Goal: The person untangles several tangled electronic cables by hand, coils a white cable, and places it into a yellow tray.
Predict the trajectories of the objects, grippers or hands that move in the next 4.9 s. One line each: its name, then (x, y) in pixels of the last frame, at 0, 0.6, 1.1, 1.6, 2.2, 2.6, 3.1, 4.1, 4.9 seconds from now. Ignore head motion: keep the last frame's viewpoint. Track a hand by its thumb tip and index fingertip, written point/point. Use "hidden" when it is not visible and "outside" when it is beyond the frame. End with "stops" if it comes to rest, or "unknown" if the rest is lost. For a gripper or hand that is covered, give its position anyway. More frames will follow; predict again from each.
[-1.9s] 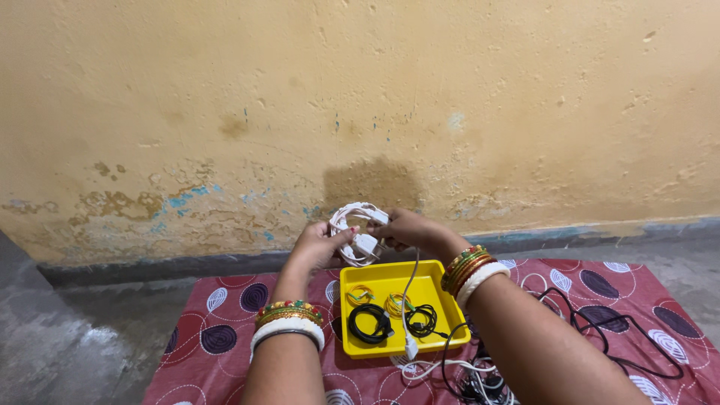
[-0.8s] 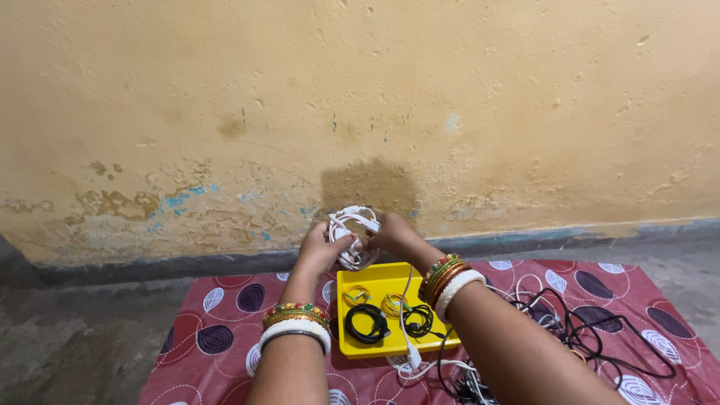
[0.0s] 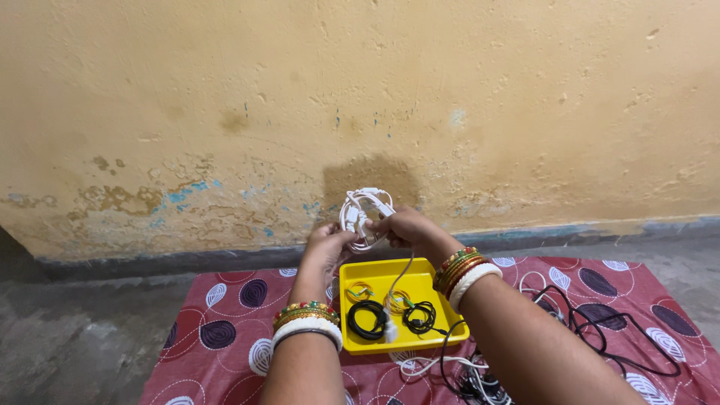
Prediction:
white cable with plugs: (366, 220) (365, 220) (366, 220) (371, 240) (362, 268) (356, 254) (355, 231) (363, 228) (366, 232)
left hand: (356, 233)/(353, 226) (353, 233)/(353, 237) (359, 235)/(359, 238) (362, 224)/(325, 225) (360, 260)/(362, 252) (348, 243)/(352, 241) (337, 226)/(341, 220) (364, 195)/(363, 213) (373, 194)/(373, 208)
right hand: (366, 226)/(380, 231) (365, 235)/(374, 233) (365, 226)/(371, 223) (376, 253)/(378, 234) (371, 272)/(364, 250) (375, 244)/(372, 234) (380, 208)/(366, 218) (369, 219)/(370, 225) (390, 184)/(387, 199)

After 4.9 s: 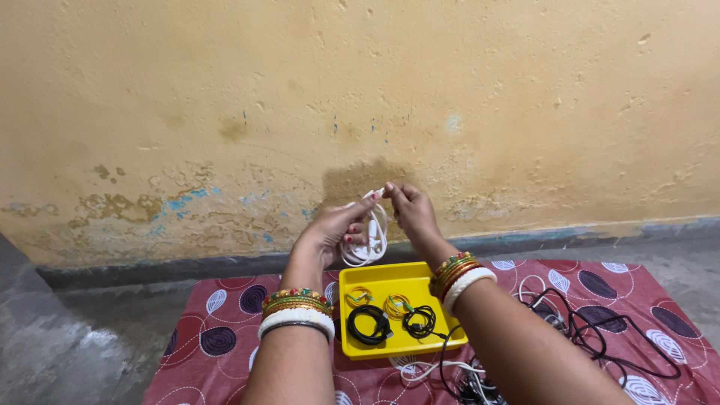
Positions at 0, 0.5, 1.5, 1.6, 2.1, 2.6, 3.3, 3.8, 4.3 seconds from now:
white cable with plugs: (366, 234) (351, 217) (344, 239) (341, 242) (339, 227) (352, 229) (359, 214) (359, 226) (365, 216)
left hand: (372, 196)/(372, 210) (348, 184)/(357, 191) (359, 222)/(362, 231) (354, 226)/(361, 234) (338, 202)/(348, 205) (358, 193)/(368, 204) (344, 177)/(359, 189) (348, 195)/(357, 208) (368, 201)/(362, 199)
right hand: (389, 186)/(386, 201) (360, 248)/(362, 249) (369, 218)/(363, 215) (373, 208)/(367, 204) (357, 205)/(348, 206) (389, 184)/(382, 178) (380, 180)/(355, 198) (361, 216)/(351, 214) (370, 200)/(370, 202)

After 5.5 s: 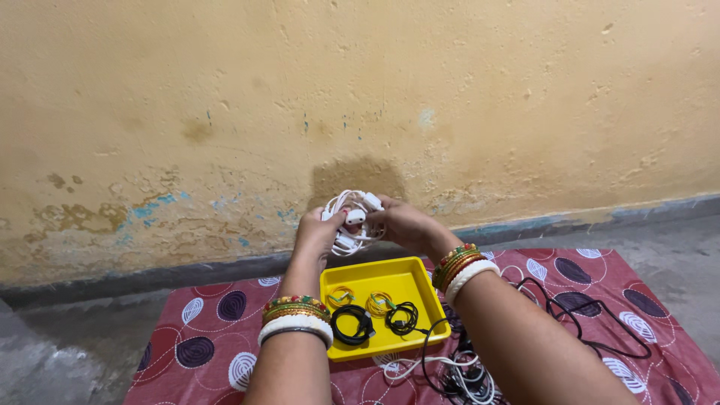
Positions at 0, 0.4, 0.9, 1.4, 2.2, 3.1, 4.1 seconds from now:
white cable with plugs: (352, 223) (349, 226) (356, 240) (358, 252) (348, 234) (356, 239) (341, 239)
left hand: (347, 210)/(346, 210) (344, 216)/(344, 215) (346, 235)/(350, 217) (345, 246)/(347, 238) (346, 240)/(321, 230) (348, 225)/(348, 229) (326, 221)/(333, 227)
right hand: (364, 215)/(353, 205) (349, 231)/(347, 193) (368, 194)/(368, 211) (355, 216)/(355, 209) (360, 221)/(363, 218) (373, 223)/(371, 231) (360, 227)/(357, 236)

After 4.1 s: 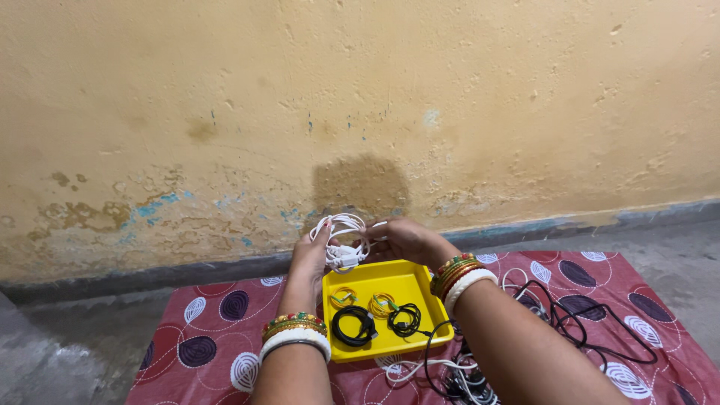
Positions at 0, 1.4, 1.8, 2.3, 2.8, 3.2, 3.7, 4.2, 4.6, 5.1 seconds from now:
left hand: (328, 222)/(335, 228) (350, 237)/(339, 236) (345, 229)/(344, 229) (340, 236)/(343, 246) (340, 220)/(348, 229) (347, 229)/(352, 229) (336, 237)/(348, 229) (338, 215)/(338, 225) (349, 227)/(344, 221) (343, 241)/(335, 231)
right hand: (362, 230)/(359, 239) (351, 239)/(357, 249) (358, 234)/(367, 245) (352, 244)/(354, 235) (353, 230)/(351, 229) (356, 226)/(351, 226) (353, 227)/(349, 228) (345, 238)/(340, 227) (353, 225)/(349, 225) (359, 237)/(358, 242)

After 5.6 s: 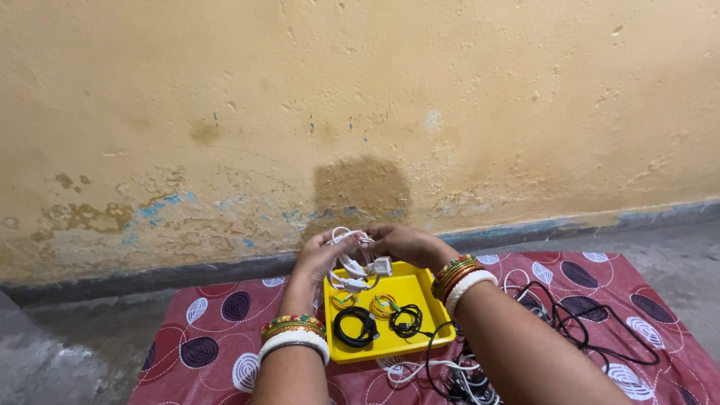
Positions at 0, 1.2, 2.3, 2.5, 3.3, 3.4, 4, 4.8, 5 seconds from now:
white cable with plugs: (353, 261) (325, 245) (326, 243) (333, 240) (333, 243) (331, 248) (320, 258) (336, 259) (340, 262)
left hand: (356, 234)/(347, 233) (308, 208)/(333, 220) (316, 205)/(315, 218) (322, 204)/(322, 221) (318, 207)/(321, 227) (321, 212)/(319, 233) (322, 228)/(320, 238) (338, 224)/(327, 244) (338, 228)/(335, 246)
right hand: (363, 247)/(353, 244) (340, 220)/(346, 222) (354, 228)/(355, 230) (349, 225)/(352, 228) (341, 236)/(349, 237) (340, 252)/(344, 248) (365, 195)/(366, 213) (348, 259)/(349, 260) (358, 243)/(357, 247)

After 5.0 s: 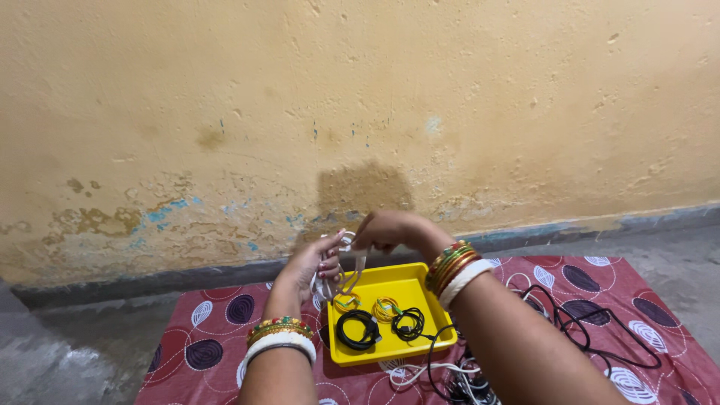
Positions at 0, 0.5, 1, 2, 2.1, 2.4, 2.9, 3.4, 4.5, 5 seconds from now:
white cable with plugs: (340, 266) (338, 257) (338, 257) (346, 253) (348, 247) (349, 248) (335, 255) (358, 259) (375, 264) (365, 248)
left hand: (338, 233)/(335, 250) (328, 234)/(324, 242) (322, 221)/(336, 227) (340, 242)/(338, 224) (339, 236)/(336, 229) (332, 226)/(337, 231) (326, 227)/(329, 226) (347, 229)/(342, 249) (369, 242)/(371, 252) (332, 223)/(335, 230)
right hand: (358, 247)/(357, 251) (373, 240)/(374, 246) (361, 263)/(370, 255) (345, 246)/(341, 243) (349, 237)/(347, 232) (350, 237)/(354, 230) (346, 229)/(340, 230) (359, 217)/(358, 216) (372, 219)/(370, 222) (407, 194)/(393, 201)

